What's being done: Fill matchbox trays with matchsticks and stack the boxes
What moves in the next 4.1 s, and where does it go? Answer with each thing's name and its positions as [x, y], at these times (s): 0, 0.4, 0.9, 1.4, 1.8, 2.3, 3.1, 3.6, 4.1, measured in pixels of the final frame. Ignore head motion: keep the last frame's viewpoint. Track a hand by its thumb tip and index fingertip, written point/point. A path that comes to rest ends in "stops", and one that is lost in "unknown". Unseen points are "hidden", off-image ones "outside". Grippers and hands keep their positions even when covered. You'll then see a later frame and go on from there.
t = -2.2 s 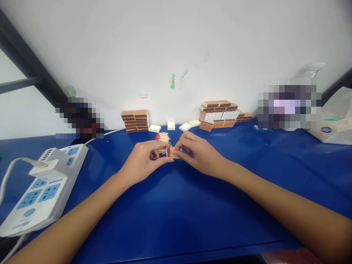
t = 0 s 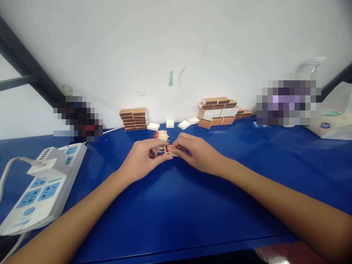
white matchbox tray: [171, 150] [170, 151] [170, 148] [166, 141] [163, 140] [169, 146] [167, 142] [170, 147] [167, 140]
left hand: [173, 158]/[170, 147] [172, 157]/[170, 147] [171, 154]/[168, 143] [166, 147]/[161, 138] [163, 147]/[159, 137] [169, 154]/[167, 141] [166, 150]/[162, 138] [169, 154]/[165, 142] [165, 146]/[162, 135]
right hand: [174, 150]/[173, 153] [174, 150]/[173, 153] [177, 148]/[177, 149] [178, 143]/[178, 145] [176, 149]/[178, 152] [175, 146]/[175, 148] [236, 105]/[236, 106] [235, 110]/[237, 110] unknown

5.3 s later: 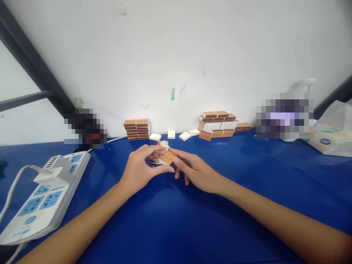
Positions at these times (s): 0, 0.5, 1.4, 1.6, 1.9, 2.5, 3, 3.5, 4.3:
brown matchbox sleeve: [168, 157] [165, 156] [129, 117] [129, 117] stops
white matchbox tray: [185, 136] [185, 136] [185, 136] [185, 136] [185, 136] [185, 136] [185, 136] [187, 138] [170, 175]
left hand: [173, 169]/[166, 148] [169, 162]/[167, 148] [128, 123]/[123, 116] [131, 125]/[123, 119] [133, 137]/[124, 125] [134, 141]/[129, 137] [152, 152]/[150, 151] [155, 153]/[153, 153] [153, 147]/[150, 146]
right hand: [173, 160]/[164, 150] [174, 159]/[171, 157] [179, 160]/[172, 153] [178, 161]/[173, 158] [178, 162]/[176, 165] [179, 160]/[177, 164] [206, 133]/[205, 130] [189, 140]/[189, 142] [168, 153]/[169, 152]

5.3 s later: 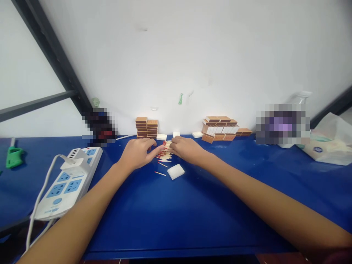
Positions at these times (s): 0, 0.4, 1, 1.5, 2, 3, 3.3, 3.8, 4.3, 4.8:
white matchbox tray: [176, 172] [176, 172] [179, 172] [179, 171] [179, 170] [181, 170] [182, 173] stops
bunch of red-tipped matchsticks: [169, 150] [184, 152] [180, 169] [179, 171] [178, 170] [179, 171] [179, 173] [180, 175] stops
left hand: [163, 148]/[155, 149] [178, 183]/[170, 164] [179, 178]/[174, 170] [179, 177]/[171, 172] [180, 177]/[173, 170] [182, 179]/[172, 171] [184, 182]/[174, 172] [185, 186]/[172, 173] stops
right hand: [171, 150]/[175, 151] [188, 154]/[189, 156] [184, 169]/[184, 171] [186, 170]/[184, 170] [186, 168]/[184, 167] [186, 170]/[186, 172] [183, 173]/[182, 173] [182, 177]/[181, 177] stops

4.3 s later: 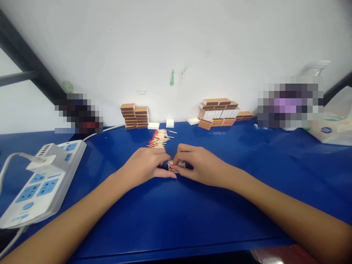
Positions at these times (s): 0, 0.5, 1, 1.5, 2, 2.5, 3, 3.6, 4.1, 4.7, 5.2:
right hand: [175, 168]/[175, 168] [174, 166]/[174, 168] [172, 170]/[172, 172] [179, 164]/[180, 167] [176, 166]/[178, 168] [179, 165]/[179, 168] [175, 134]/[175, 134] [168, 134]/[172, 137] [170, 135]/[175, 139] [170, 136]/[176, 140] [171, 139]/[175, 141]

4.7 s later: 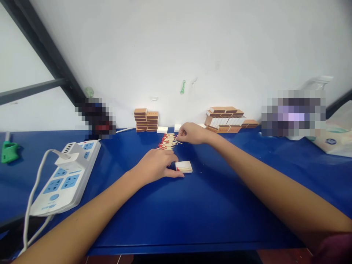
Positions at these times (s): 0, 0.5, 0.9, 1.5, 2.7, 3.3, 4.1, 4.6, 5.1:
white matchbox tray: [184, 167] [184, 168] [184, 167] [184, 167] [181, 162] [179, 160] [181, 164] stops
bunch of red-tipped matchsticks: [184, 169] [184, 170] [184, 170] [184, 169] [181, 164] [180, 163] hidden hidden hidden
small bunch of red-tipped matchsticks: hidden hidden [179, 134] [179, 138] [187, 149] [186, 151] [181, 162] [182, 162] hidden
left hand: [184, 177]/[174, 167] [184, 177]/[173, 167] [184, 177]/[174, 167] [184, 176]/[174, 167] [181, 171]/[172, 161] [180, 169]/[171, 160] [183, 173]/[172, 164] stops
right hand: [179, 140]/[184, 144] [179, 143]/[183, 145] [183, 138]/[184, 141] [181, 138]/[184, 141] [189, 149]/[194, 151] [189, 151]/[193, 154] [191, 161]/[193, 165] [188, 162]/[188, 164] [181, 141]/[185, 143]

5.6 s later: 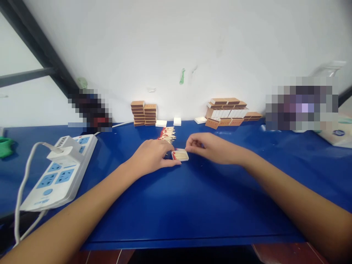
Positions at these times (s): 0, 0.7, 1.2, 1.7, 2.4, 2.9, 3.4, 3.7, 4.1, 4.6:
white matchbox tray: [180, 155] [163, 134] [164, 134] [173, 150] [160, 133] [164, 139] [176, 151] [176, 152] [177, 153] [159, 129]
red-tipped matchstick: hidden [158, 162] [157, 165] [173, 147] hidden hidden hidden hidden hidden hidden
red-tipped matchstick: hidden hidden hidden hidden [161, 150] [173, 150] [175, 149] [176, 150] [176, 151] hidden
left hand: [180, 163]/[171, 155] [162, 138]/[154, 134] [163, 140]/[155, 137] [171, 156]/[163, 150] [157, 138]/[151, 136] [164, 145]/[157, 139] [174, 157]/[167, 151] [176, 159]/[166, 153] [176, 159]/[168, 153] [160, 135]/[153, 129]
right hand: [185, 146]/[188, 149] [164, 153]/[167, 155] [158, 164]/[164, 165] [177, 146]/[179, 148] [164, 150]/[165, 150] [176, 148]/[179, 151] [178, 151]/[181, 152] [179, 151]/[183, 153] [177, 151]/[180, 153] [177, 138]/[178, 142]

